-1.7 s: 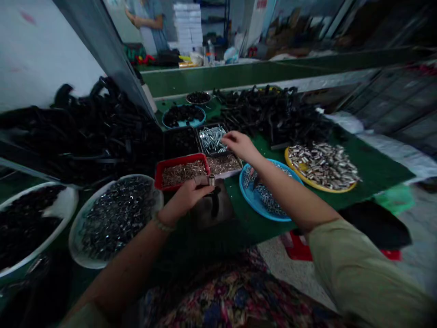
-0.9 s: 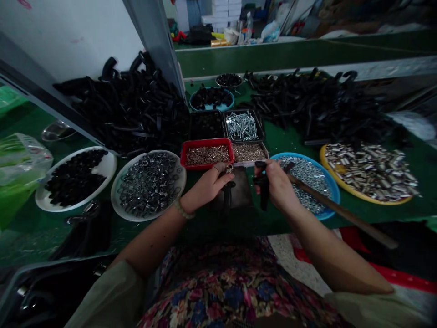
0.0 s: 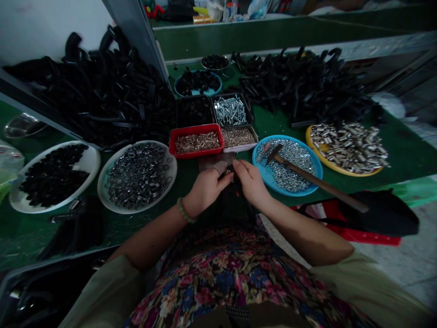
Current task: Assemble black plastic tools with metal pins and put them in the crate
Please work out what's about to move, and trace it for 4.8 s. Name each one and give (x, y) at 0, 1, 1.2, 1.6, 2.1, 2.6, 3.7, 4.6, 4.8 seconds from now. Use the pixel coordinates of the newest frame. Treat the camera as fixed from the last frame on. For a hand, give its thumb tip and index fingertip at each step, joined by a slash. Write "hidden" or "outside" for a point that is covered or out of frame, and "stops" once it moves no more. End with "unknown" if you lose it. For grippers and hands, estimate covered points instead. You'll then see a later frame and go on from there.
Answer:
wooden-handled hammer: (311, 178) (311, 178) (311, 178) (311, 178) (311, 178) (309, 180) (327, 187) (317, 184) (317, 184)
black plastic handle with metal spring: (225, 185) (209, 177) (209, 177) (209, 177) (212, 176) (215, 177) (220, 175) (212, 172) (211, 173)
hooked black plastic handle: (238, 180) (214, 163) (214, 163) (214, 163) (219, 164) (221, 164) (225, 163) (228, 179) (228, 180)
small copper-colored pin: hidden hidden (213, 136) (225, 167) hidden hidden hidden hidden hidden
left hand: (232, 174)/(233, 173) (201, 139)/(205, 137) (202, 137)/(205, 137) (201, 140)/(205, 136) (211, 167)/(213, 166) (215, 174)/(217, 170) (216, 178)/(222, 168) (218, 186)/(219, 176) (218, 186)/(219, 176)
right hand: (233, 161)/(236, 175) (210, 136)/(208, 137) (216, 138)/(213, 137) (228, 161)/(230, 162) (231, 168)/(229, 165) (281, 165)/(282, 160) (294, 163)/(300, 157) (231, 159)/(232, 160) (229, 160)/(230, 160)

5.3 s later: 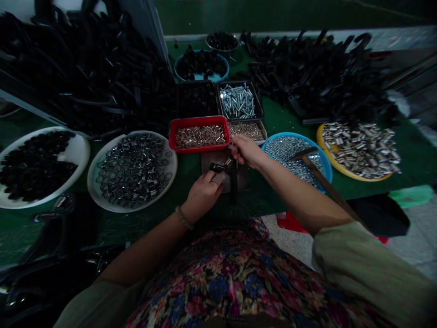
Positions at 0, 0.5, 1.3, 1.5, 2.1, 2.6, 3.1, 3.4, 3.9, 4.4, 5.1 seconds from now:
wooden-handled hammer: (329, 189) (329, 189) (329, 189) (329, 189) (329, 189) (329, 189) (329, 189) (331, 189) (277, 183) (281, 190) (287, 186)
small copper-colored pin: (229, 147) (254, 134) (239, 151) (240, 153) (233, 158) (231, 158) hidden hidden hidden hidden hidden
left hand: (221, 187)/(224, 176) (242, 127)/(242, 130) (225, 166)/(224, 167) (227, 167)/(224, 168) (224, 173)/(225, 170) (227, 179)/(228, 173) (226, 180)/(228, 171) (226, 181)/(228, 171) (225, 181)/(227, 171) (220, 150)/(219, 138) (244, 125)/(247, 126)
right hand: (232, 134)/(233, 143) (257, 140)/(259, 134) (244, 153)/(241, 154) (244, 155)/(241, 155) (236, 158)/(234, 158) (233, 158)/(232, 158) (237, 161)/(233, 158) (313, 175)/(321, 167) (260, 171)/(254, 156) (258, 177)/(253, 164) (275, 175)/(271, 167)

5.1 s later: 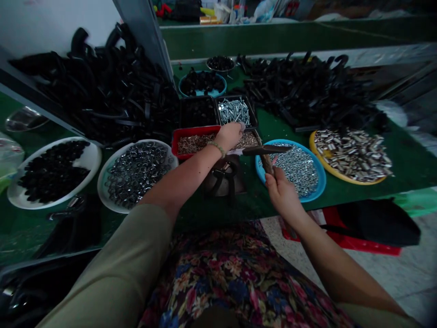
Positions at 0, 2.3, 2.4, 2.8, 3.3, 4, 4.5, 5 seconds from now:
wooden-handled hammer: (277, 185) (311, 194) stops
black plastic handle with metal spring: (218, 181) hidden (221, 181) (226, 185) (228, 182) (230, 169) (110, 192) (68, 216)
hooked black plastic handle: (231, 183) hidden (233, 181) (237, 178) (244, 179) (240, 172) (132, 193) (88, 215)
small black plastic cap: hidden hidden hidden (190, 164) (210, 164) hidden hidden hidden
left hand: (238, 133)/(241, 134) (84, 138)/(75, 153) (79, 136)/(72, 149) (187, 168)/(185, 161) (207, 166)/(207, 165) (206, 188)/(210, 180) (118, 192)/(116, 186) (62, 226)/(60, 229)

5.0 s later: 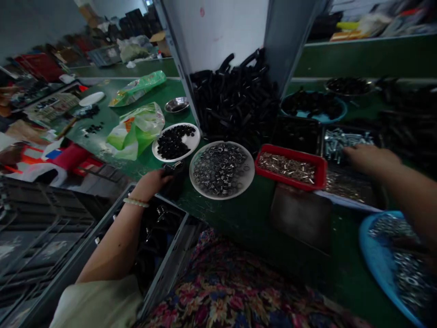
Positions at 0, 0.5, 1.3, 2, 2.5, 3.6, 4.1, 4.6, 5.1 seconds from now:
silver bolt: hidden (352, 152) (335, 191) (310, 206) hidden outside outside (387, 247) (343, 231)
black plastic adjustment knob: hidden hidden (305, 159) (308, 204) (297, 219) outside outside (408, 268) (357, 248)
small silver nut: hidden hidden hidden hidden hidden hidden (429, 278) (381, 238) (339, 225)
left hand: (169, 180)/(165, 180) (289, 137)/(292, 134) (308, 157)/(312, 158) (315, 215)/(311, 202) (287, 216)/(289, 210) outside (426, 276)/(430, 269) (374, 236)/(376, 245) (353, 196)/(370, 197)
right hand: (348, 162)/(341, 158) (346, 153)/(352, 150) (335, 193)/(332, 188) (315, 215)/(319, 199) (298, 221)/(296, 215) outside outside (412, 274)/(392, 251) (362, 248)/(355, 239)

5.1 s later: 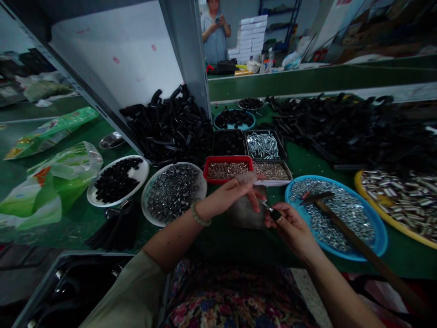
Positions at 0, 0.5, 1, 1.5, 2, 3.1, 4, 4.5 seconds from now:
wooden-handled hammer: (355, 241) (355, 241) (355, 241) (355, 241) (355, 241) (355, 241) (355, 241) (345, 244)
silver bolt: (266, 207) (269, 200) (260, 211) (260, 222) (264, 221) hidden hidden hidden
black plastic adjustment knob: (275, 215) (278, 209) (264, 222) (268, 225) (272, 230) hidden hidden hidden
curved black plastic handle: hidden hidden (233, 196) (246, 214) (254, 215) (250, 208) stops
left hand: (253, 180)/(265, 177) (174, 140)/(169, 128) (242, 202)/(243, 196) (265, 219)/(257, 208) (269, 229)/(258, 209) (252, 218)/(257, 203) (254, 217)/(252, 196) (255, 217)/(252, 196)
right hand: (276, 214)/(274, 209) (279, 210)/(277, 204) (269, 228)/(259, 219) (270, 238)/(258, 230) (276, 232)/(272, 220) (236, 164)/(235, 162) (258, 202)/(256, 204) (313, 212)/(310, 201)

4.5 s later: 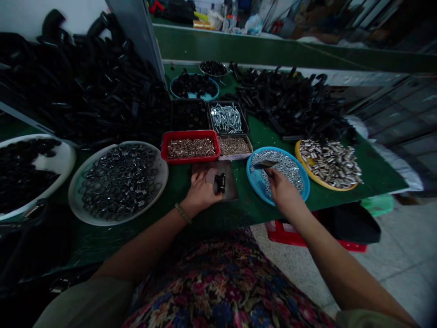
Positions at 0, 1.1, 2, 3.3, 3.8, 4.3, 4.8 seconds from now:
wooden-handled hammer: (288, 199) (304, 192) stops
curved black plastic handle: (218, 184) (215, 168) (210, 180) (222, 182) (210, 180) (205, 200) (201, 206)
silver metal spring: hidden hidden (241, 168) (227, 160) (205, 158) (206, 173) (207, 183)
hooked black plastic handle: hidden hidden hidden hidden (276, 112) (232, 190) (229, 196)
left hand: (221, 191)/(217, 172) (221, 158)/(211, 147) (220, 174)/(206, 160) (232, 168)/(233, 167) (208, 162)/(209, 164) (211, 180)/(214, 172) (213, 189)/(217, 183)
right hand: (268, 179)/(266, 169) (310, 154)/(308, 151) (237, 170)/(238, 164) (234, 143)/(235, 138) (266, 126)/(274, 122) (233, 168)/(233, 173) (224, 173)/(223, 186)

